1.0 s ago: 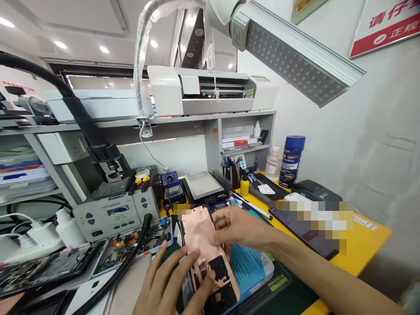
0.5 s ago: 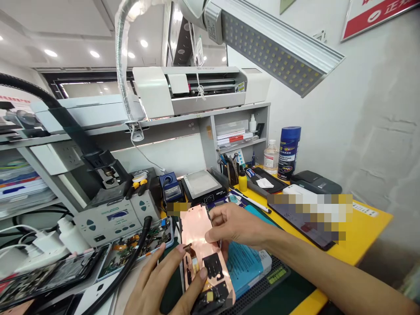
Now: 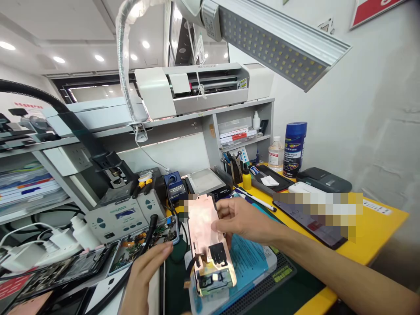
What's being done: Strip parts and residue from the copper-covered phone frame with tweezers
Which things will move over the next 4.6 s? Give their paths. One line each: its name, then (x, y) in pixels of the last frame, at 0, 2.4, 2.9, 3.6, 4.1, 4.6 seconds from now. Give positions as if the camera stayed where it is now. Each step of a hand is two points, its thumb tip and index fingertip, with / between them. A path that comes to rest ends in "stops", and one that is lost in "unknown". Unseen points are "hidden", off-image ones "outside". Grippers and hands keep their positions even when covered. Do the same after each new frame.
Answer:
copper-covered phone frame: (209, 245) hidden hidden (189, 274) (194, 276) (197, 283)
small clear plastic film strip: hidden hidden hidden (210, 273) (214, 284) (215, 283)
right hand: (212, 229)/(215, 227) (212, 258)/(216, 273) (217, 264)/(219, 271) (207, 260)/(209, 273) (214, 261)/(219, 271) (217, 276)/(217, 280)

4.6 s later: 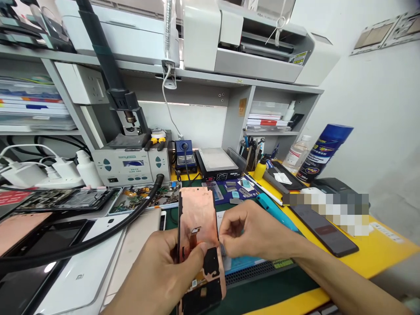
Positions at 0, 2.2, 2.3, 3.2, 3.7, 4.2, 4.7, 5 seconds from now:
copper-covered phone frame: (200, 248) hidden (213, 238) stops
small clear plastic film strip: (224, 254) (250, 198) (249, 201) (243, 205) (245, 201) (241, 206) (238, 202) (230, 198)
right hand: (227, 248)/(226, 251) (252, 176)/(248, 184) (249, 180)/(248, 190) (258, 202)/(242, 204) (254, 201)/(243, 203) (251, 204)/(241, 207) (249, 189)/(237, 201) (243, 185)/(233, 196)

